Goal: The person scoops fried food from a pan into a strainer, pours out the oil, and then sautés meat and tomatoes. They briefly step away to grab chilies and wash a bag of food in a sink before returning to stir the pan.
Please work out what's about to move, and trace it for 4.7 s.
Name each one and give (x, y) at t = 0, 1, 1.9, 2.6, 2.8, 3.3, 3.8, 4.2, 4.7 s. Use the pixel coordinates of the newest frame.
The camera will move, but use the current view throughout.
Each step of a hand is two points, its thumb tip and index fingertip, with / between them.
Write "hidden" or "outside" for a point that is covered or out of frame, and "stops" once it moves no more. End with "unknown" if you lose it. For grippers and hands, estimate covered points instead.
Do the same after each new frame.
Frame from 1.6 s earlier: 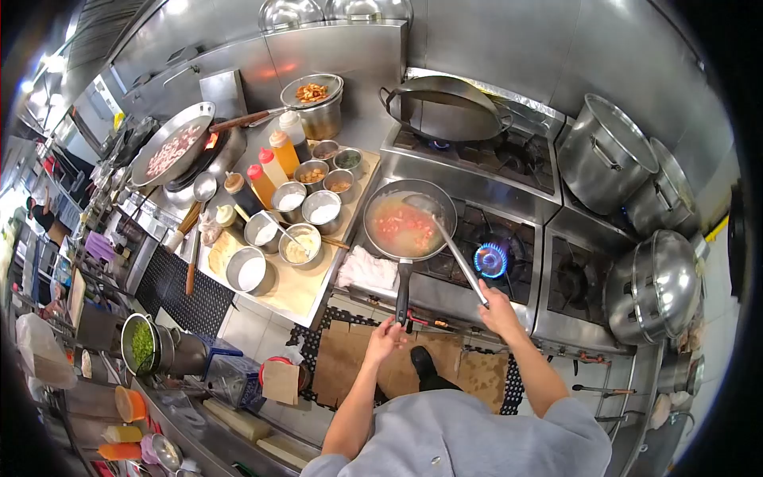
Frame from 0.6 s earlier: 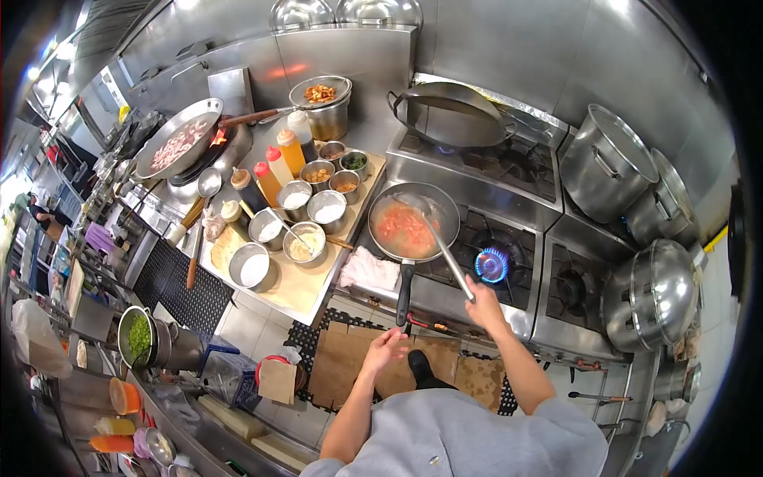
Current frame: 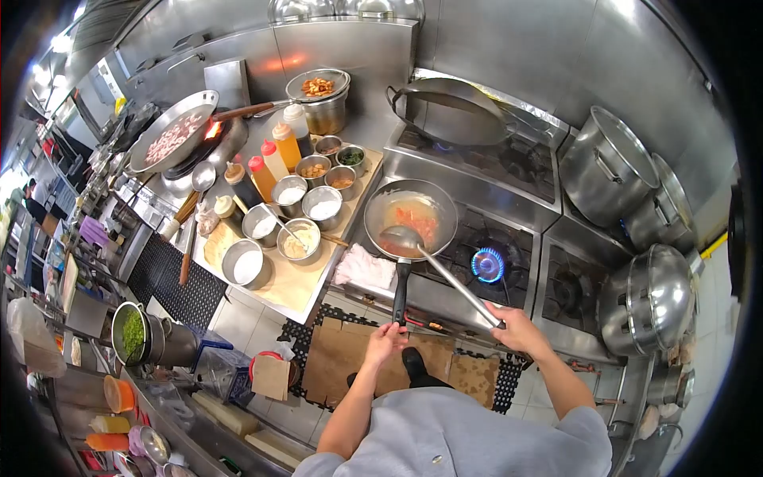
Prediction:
long steel ladle with black handle: (439, 268) (438, 237) (442, 232) (446, 247) (450, 238) (398, 289) (423, 240) (431, 258) (460, 236)
small steel garlic bowl: (155, 445) (155, 445) (155, 445) (155, 445) (155, 445) (155, 445) (148, 438) (135, 408) (286, 296)
left hand: (396, 323)/(399, 324) (396, 320)/(395, 319) (394, 320)/(395, 319) (386, 319)/(387, 317) (329, 357)/(332, 353) (166, 449)/(171, 447) (161, 437)/(163, 439) (154, 424)/(155, 419) (273, 333)/(271, 328)
right hand: (494, 331)/(486, 301) (466, 290)/(466, 264) (472, 283)/(468, 259) (484, 310)/(482, 284) (475, 302)/(477, 277) (430, 348)/(431, 324) (435, 291)/(440, 267) (480, 320)/(472, 291) (495, 291)/(491, 265)

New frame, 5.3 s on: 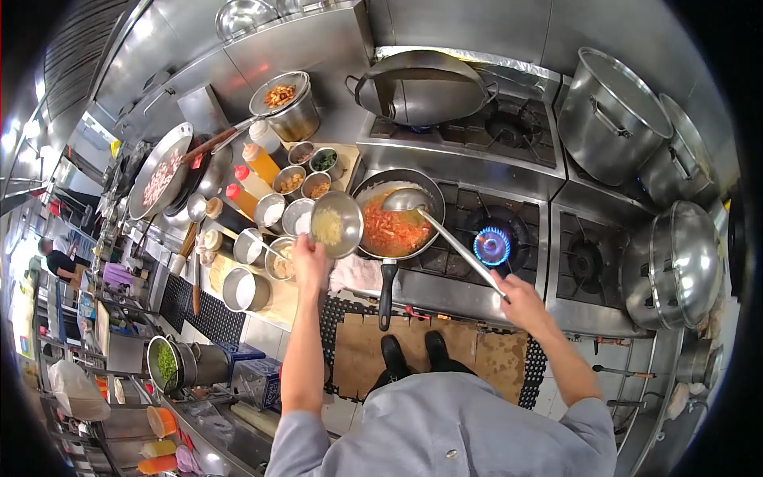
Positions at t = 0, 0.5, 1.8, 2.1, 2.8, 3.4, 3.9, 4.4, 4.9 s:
long steel ladle with black handle: (452, 241) (459, 218) (412, 249) (400, 278) (404, 249) (430, 269) (419, 248) (406, 270) (423, 248)
small steel garlic bowl: (335, 224) (371, 178) (203, 373) (183, 446) hidden hidden hidden hidden hidden
left hand: (318, 246)/(314, 245) (365, 207)/(369, 198) (220, 389)/(220, 387) (195, 454)/(195, 450) (242, 398)/(242, 393) (393, 297)/(396, 299) stops
right hand: (504, 300)/(493, 273) (521, 264)/(501, 241) (476, 302)/(463, 276) (455, 333)/(442, 307) (437, 308)/(437, 280) (488, 328)/(481, 299) (450, 319)/(454, 294) (458, 336)/(453, 306) (454, 321)/(455, 293)

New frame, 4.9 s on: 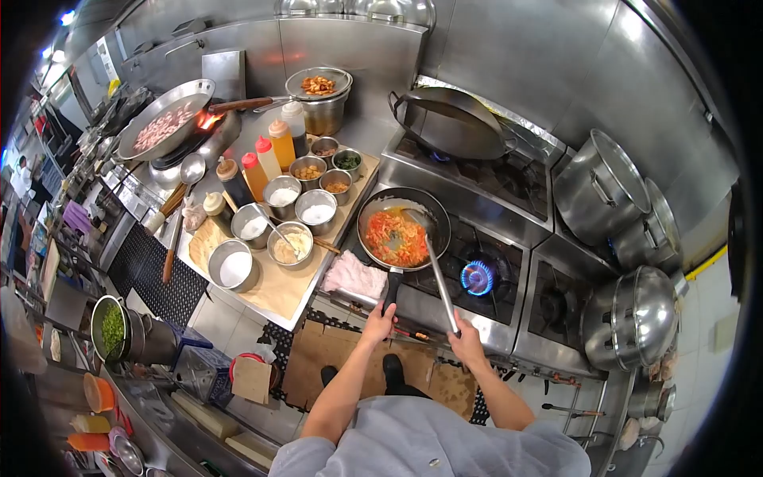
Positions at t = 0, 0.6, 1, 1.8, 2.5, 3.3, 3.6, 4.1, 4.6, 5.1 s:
long steel ladle with black handle: (434, 262) (426, 271) (436, 261) (433, 273) (423, 277) (424, 272) (429, 259) (425, 237) stops
left hand: (394, 303)/(392, 303) (394, 304)/(392, 303) (395, 303)/(392, 302) (391, 303)/(389, 301) (397, 301)/(394, 301) (401, 300)/(398, 306) (393, 306)/(394, 313) (287, 373)/(291, 375) (159, 417)/(150, 417) (140, 415)/(142, 426)
right hand: (451, 334)/(457, 308) (474, 331)/(469, 303) (467, 325)/(468, 298) (482, 328)/(475, 301) (442, 346)/(453, 323) (467, 335)/(467, 308) (456, 304)/(450, 290) (411, 250)/(417, 221) (162, 315)/(159, 309) (177, 296)/(178, 291)

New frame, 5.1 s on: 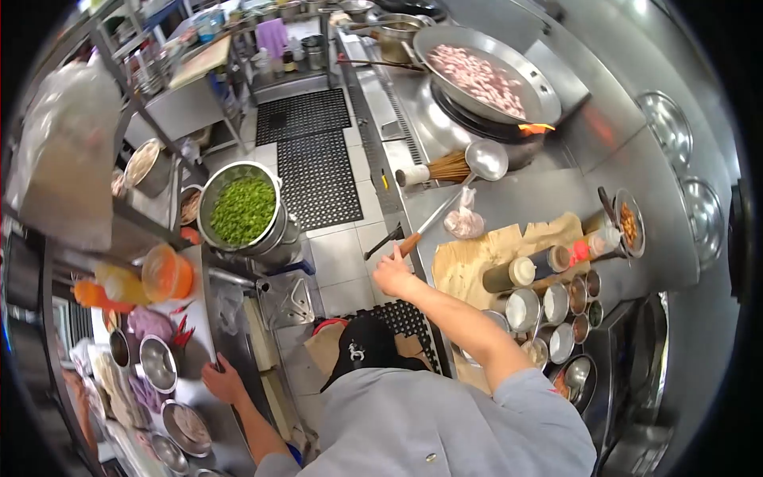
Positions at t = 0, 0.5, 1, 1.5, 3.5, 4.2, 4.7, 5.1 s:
handful of chopped red chilies: hidden hidden hidden hidden (58, 170) (71, 133) (90, 126) (105, 124)
left hand: (219, 356)/(212, 365) (217, 357)/(213, 367) (215, 362)/(210, 367) (239, 220)/(238, 227) (151, 136)/(153, 141) (72, 143)/(68, 141) (82, 137)/(78, 133) (97, 135)/(98, 127)
right hand: (381, 284)/(384, 277) (393, 289)/(396, 288) (309, 177)/(309, 178) (287, 109)/(288, 111) (57, 167)/(57, 171) (70, 124)/(70, 128) (83, 119)/(82, 123) (47, 160)/(45, 165)

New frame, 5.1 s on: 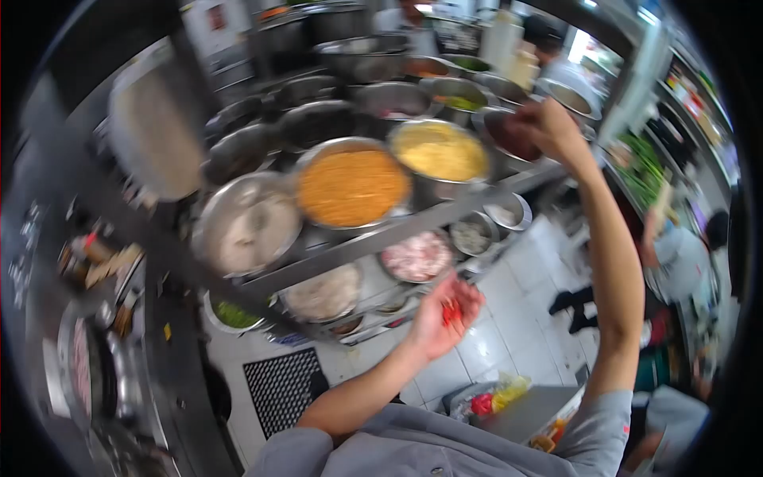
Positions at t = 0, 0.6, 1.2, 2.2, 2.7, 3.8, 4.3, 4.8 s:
handful of chopped red chilies: (451, 312) (214, 402) hidden hidden hidden hidden hidden hidden
left hand: (447, 275)/(458, 292) (206, 382)/(207, 400) (155, 352)/(155, 368) (115, 239)/(114, 245) (106, 186)/(108, 190) (127, 129)/(126, 133) (179, 87)/(180, 89) (202, 71)/(202, 73)
right hand: (517, 126)/(516, 121) (323, 391)/(326, 387) (157, 307)/(156, 303) (209, 236)/(212, 238) (225, 220)/(225, 223) (215, 112)/(215, 115) (220, 67)/(221, 70) (214, 55)/(214, 59)

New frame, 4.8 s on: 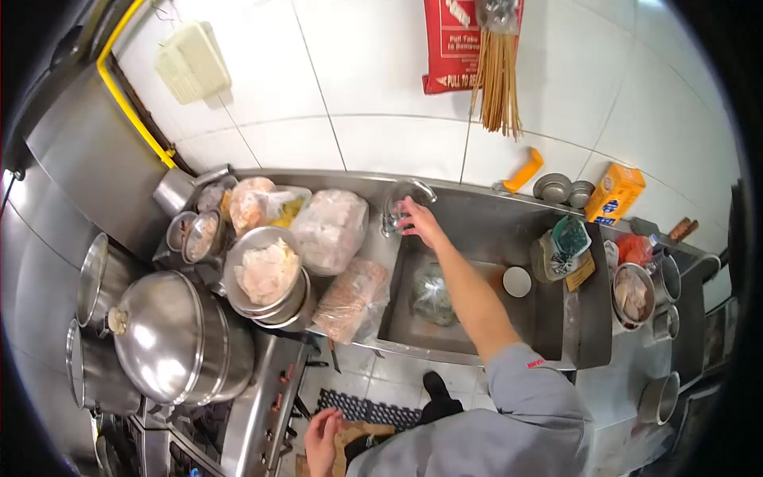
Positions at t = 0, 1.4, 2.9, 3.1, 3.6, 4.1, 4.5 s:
left hand: (331, 417)/(332, 409) (437, 280)/(435, 260) (452, 245)/(451, 251) (451, 258)/(446, 262) (367, 355)/(366, 345) outside outside
right hand: (408, 198)/(400, 206) (427, 234)/(425, 240) (426, 231)/(424, 238) (410, 231)/(413, 232) (419, 207)/(408, 206) (399, 410)/(404, 410) (307, 465)/(309, 462)

